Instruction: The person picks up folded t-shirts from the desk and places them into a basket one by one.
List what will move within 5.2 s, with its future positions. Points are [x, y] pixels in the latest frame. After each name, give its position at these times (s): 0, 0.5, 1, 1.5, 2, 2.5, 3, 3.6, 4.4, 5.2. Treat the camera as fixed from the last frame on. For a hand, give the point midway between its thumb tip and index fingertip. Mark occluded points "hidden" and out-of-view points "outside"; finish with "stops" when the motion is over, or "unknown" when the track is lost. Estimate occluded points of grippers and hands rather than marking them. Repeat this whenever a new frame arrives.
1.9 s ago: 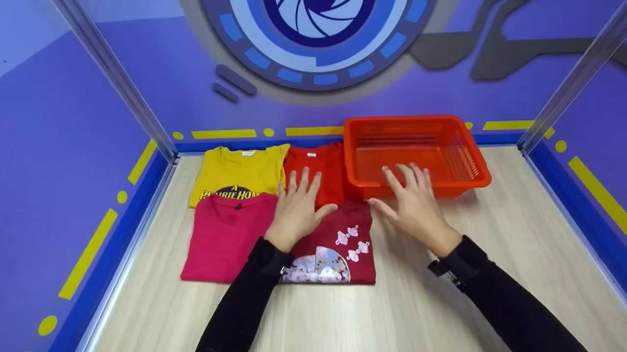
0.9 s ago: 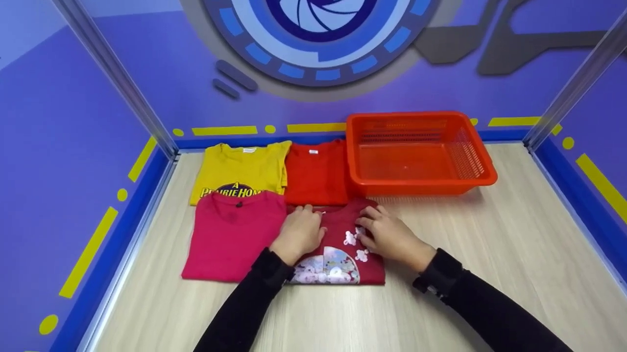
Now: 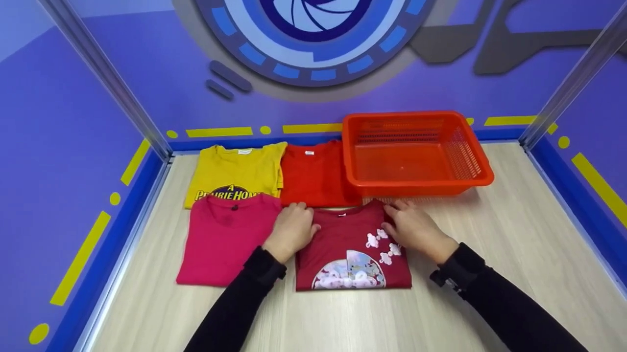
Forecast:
maroon t-shirt with floral print: [353, 247] [353, 249] [357, 250] [351, 243] [354, 212] [359, 220] [363, 209] [391, 204] [433, 166] [418, 162]
left hand: [317, 226] [319, 229] [325, 227] [317, 218] [307, 203] [314, 206] [314, 198] [344, 193] [386, 152] [373, 142]
right hand: [387, 218] [387, 223] [392, 225] [389, 218] [404, 198] [410, 197] [418, 191] [449, 177] [503, 134] [461, 131]

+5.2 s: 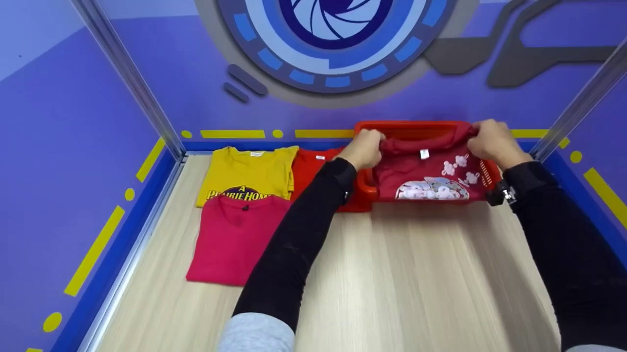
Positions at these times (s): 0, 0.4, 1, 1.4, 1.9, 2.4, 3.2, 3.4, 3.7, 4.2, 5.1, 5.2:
maroon t-shirt with floral print: [429, 170] [425, 171] [422, 168] [422, 167] [418, 169] [418, 170] [414, 170] [411, 171] [407, 170] [412, 169] stops
left hand: [384, 149] [387, 162] [388, 157] [387, 146] [388, 152] [403, 179] [396, 178] [395, 181] [393, 184] [397, 183] [373, 208] [356, 218]
right hand: [474, 142] [467, 156] [462, 154] [456, 149] [450, 146] [439, 183] [428, 172] [422, 173] [412, 165] [428, 173] [429, 199] [424, 212]

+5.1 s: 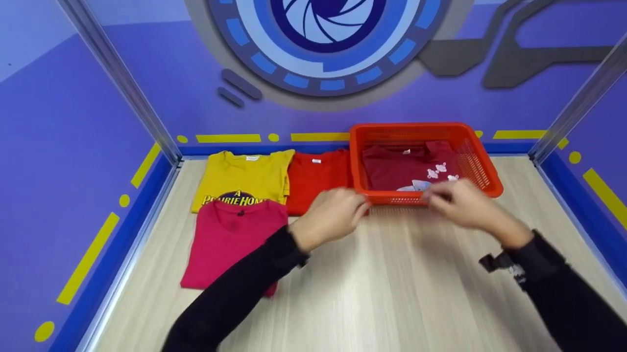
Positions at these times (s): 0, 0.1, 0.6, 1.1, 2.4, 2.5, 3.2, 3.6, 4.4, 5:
pink t-shirt: [233, 242] [233, 242] [240, 248] [247, 250] [286, 257] [292, 258] [353, 261] [363, 261] stops
left hand: [368, 212] [351, 223] [263, 239] [268, 249] [271, 254] [276, 256] [332, 261] [330, 251] [328, 230] [333, 236]
right hand: [425, 203] [420, 216] [407, 242] [390, 240] [310, 256] [316, 259] [375, 262] [390, 251] [395, 230] [397, 231]

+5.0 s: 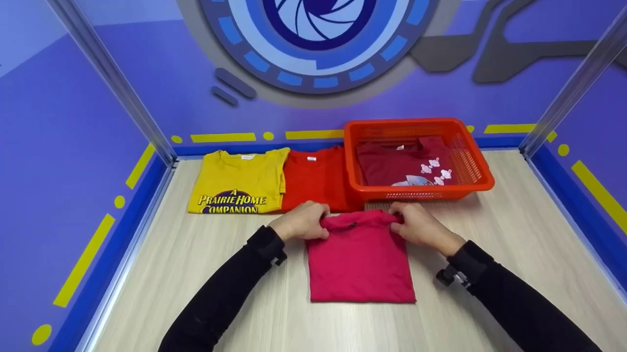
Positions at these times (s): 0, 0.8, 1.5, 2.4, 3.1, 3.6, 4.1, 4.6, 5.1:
pink t-shirt: [360, 257] [374, 226] [407, 186] [437, 165] [427, 168] [424, 167] [421, 169] [421, 168] [413, 160]
left hand: [330, 232] [344, 206] [370, 173] [399, 147] [385, 139] [380, 146] [378, 152] [379, 155] [378, 150]
right hand: [393, 225] [418, 199] [460, 161] [488, 127] [457, 132] [451, 136] stops

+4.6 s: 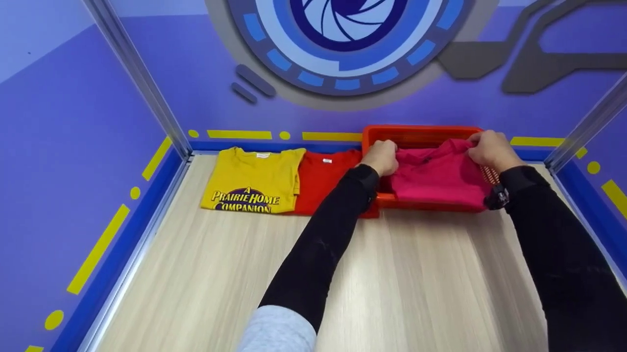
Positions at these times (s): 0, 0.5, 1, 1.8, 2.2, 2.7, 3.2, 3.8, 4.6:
pink t-shirt: [441, 177] [433, 169] [430, 168] [431, 169] [423, 167] [422, 165] [423, 164] [425, 169] [425, 169]
bright red t-shirt: [322, 175] [322, 175] [322, 175] [322, 175] [322, 175] [322, 175] [322, 175] [322, 175] [331, 184]
left hand: [398, 161] [397, 156] [398, 151] [405, 157] [427, 198] [433, 202] [434, 202] [370, 215] [330, 202]
right hand: [469, 153] [471, 149] [467, 147] [458, 158] [455, 193] [447, 190] [433, 185] [372, 234] [345, 207]

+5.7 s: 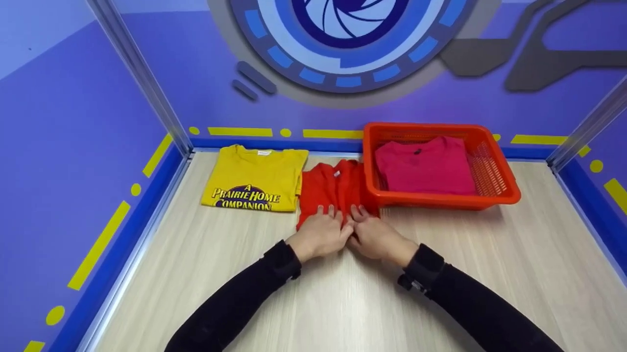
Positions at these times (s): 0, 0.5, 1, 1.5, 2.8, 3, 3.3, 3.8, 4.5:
bright red t-shirt: [336, 198] [340, 221] [342, 237] [344, 241] [359, 262] stops
left hand: [351, 221] [351, 253] [341, 260] [332, 234] [336, 230] [335, 223] [334, 219] [334, 227] [333, 226]
right hand: [349, 229] [354, 258] [362, 254] [356, 232] [393, 224] [391, 223] [393, 221] [392, 222] [397, 224]

